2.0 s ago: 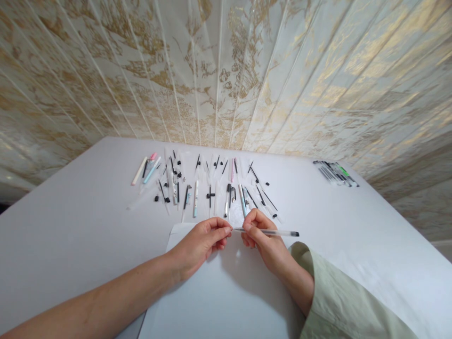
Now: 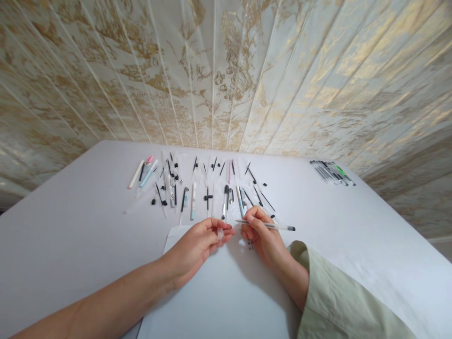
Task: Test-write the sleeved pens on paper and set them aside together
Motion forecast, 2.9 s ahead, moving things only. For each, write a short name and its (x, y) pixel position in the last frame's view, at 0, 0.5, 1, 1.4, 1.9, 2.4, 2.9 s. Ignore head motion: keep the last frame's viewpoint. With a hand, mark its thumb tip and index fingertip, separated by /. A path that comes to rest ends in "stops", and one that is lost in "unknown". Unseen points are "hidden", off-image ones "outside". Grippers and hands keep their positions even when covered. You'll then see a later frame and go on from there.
clear gel pen with black end: (266, 225) (265, 225) (262, 233) (264, 230) (260, 230) (257, 231) (253, 236)
clear pen cap: (221, 233) (228, 231) (224, 230) (222, 223) stops
left hand: (225, 234)/(228, 229) (230, 229)/(224, 233) (231, 230)/(230, 230) (222, 224)/(224, 224) (228, 227)/(229, 227) (226, 225)/(232, 224) (229, 235)/(231, 218)
right hand: (248, 214)/(249, 223) (248, 214)/(244, 218) (247, 221)/(235, 218) (250, 219)/(251, 225) (246, 221)/(249, 230) (243, 221)/(246, 231) (239, 225)/(241, 233)

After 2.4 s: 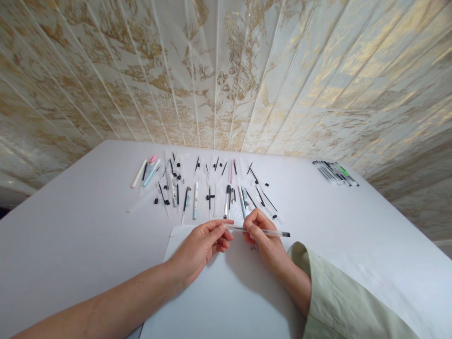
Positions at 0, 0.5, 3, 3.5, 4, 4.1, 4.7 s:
left hand: (229, 224)/(234, 224) (232, 235)/(234, 218) unknown

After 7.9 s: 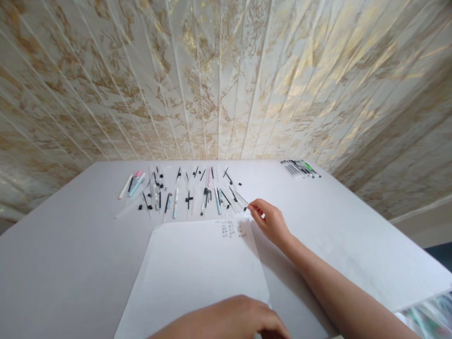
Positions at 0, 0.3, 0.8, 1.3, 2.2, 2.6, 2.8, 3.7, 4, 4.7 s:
clear pen barrel: (242, 202) (243, 200) (242, 200) (216, 220) (194, 207) (193, 205) (192, 205) (202, 209) (205, 212) (204, 215)
black ink refill: (241, 196) (241, 196) (241, 196) (241, 196) (241, 196) (229, 209) (228, 210) (212, 210) (210, 212) (204, 214)
right hand: (252, 208)/(249, 212) (257, 205)/(254, 205) (253, 207)/(254, 209) (233, 228)/(233, 227) (250, 201)/(252, 203) (241, 212)/(236, 213) (241, 213)/(236, 214) (231, 218)/(230, 214) (230, 215)/(232, 222) (226, 217)/(230, 227)

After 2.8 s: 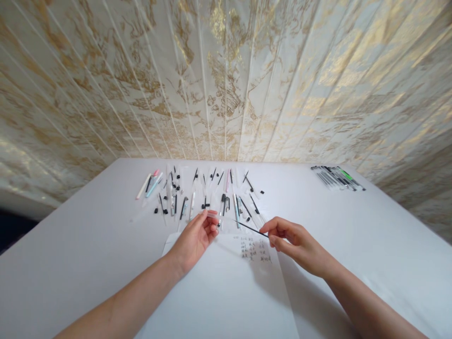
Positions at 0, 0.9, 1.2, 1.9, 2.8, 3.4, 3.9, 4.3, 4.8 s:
clear pen barrel: (210, 216) (222, 224) (225, 227) (224, 230) (226, 232) (222, 225) stops
black ink refill: (253, 229) (234, 226) (231, 228) (224, 230) (225, 231) (220, 225) stops
black pen end plug: (269, 224) (269, 224) (269, 224) (269, 224) (269, 224) (269, 224) (270, 220) (263, 229) (254, 231)
left hand: (208, 211)/(215, 213) (222, 220)/(229, 223) (225, 223)/(233, 226) (228, 229)/(237, 231) (229, 230)/(236, 234) (225, 223)/(233, 226) stops
right hand: (270, 236)/(262, 235) (256, 239)/(254, 234) (255, 236)/(257, 244) (250, 238)/(254, 251) (251, 241)/(254, 251) (275, 219)/(274, 220) (272, 223)/(273, 223) (263, 230)/(265, 229) (253, 233)/(259, 231)

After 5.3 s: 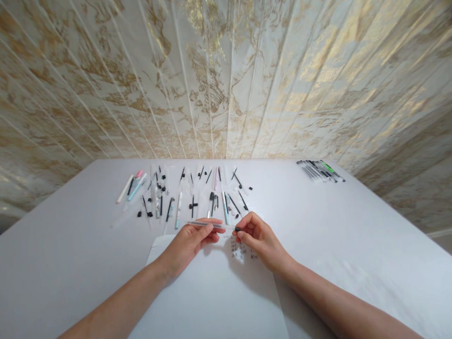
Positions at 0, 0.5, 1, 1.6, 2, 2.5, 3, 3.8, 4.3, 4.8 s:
right hand: (237, 232)/(243, 230) (237, 230)/(242, 230) (237, 231)/(240, 233) (238, 231)/(240, 236) (239, 230)/(239, 236) (240, 232)/(240, 232) (239, 232)/(239, 235) (238, 230)/(241, 243) (237, 234)/(240, 238) (238, 235)/(239, 238)

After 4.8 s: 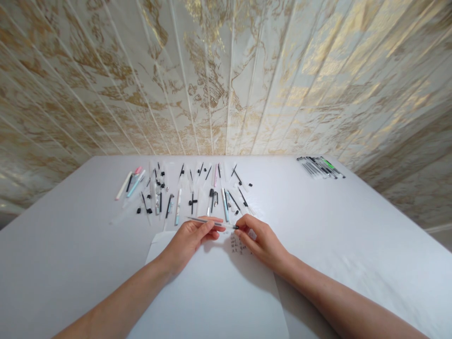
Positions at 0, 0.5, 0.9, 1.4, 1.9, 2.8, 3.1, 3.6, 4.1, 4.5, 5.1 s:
right hand: (238, 231)/(239, 234) (238, 230)/(240, 235) (238, 231)/(240, 237) (237, 231)/(240, 236) (238, 231)/(240, 237) (237, 232)/(239, 240) (236, 232)/(240, 243) (256, 210)/(254, 208) (265, 205)/(266, 207) (261, 209)/(250, 205) (263, 210)/(254, 210)

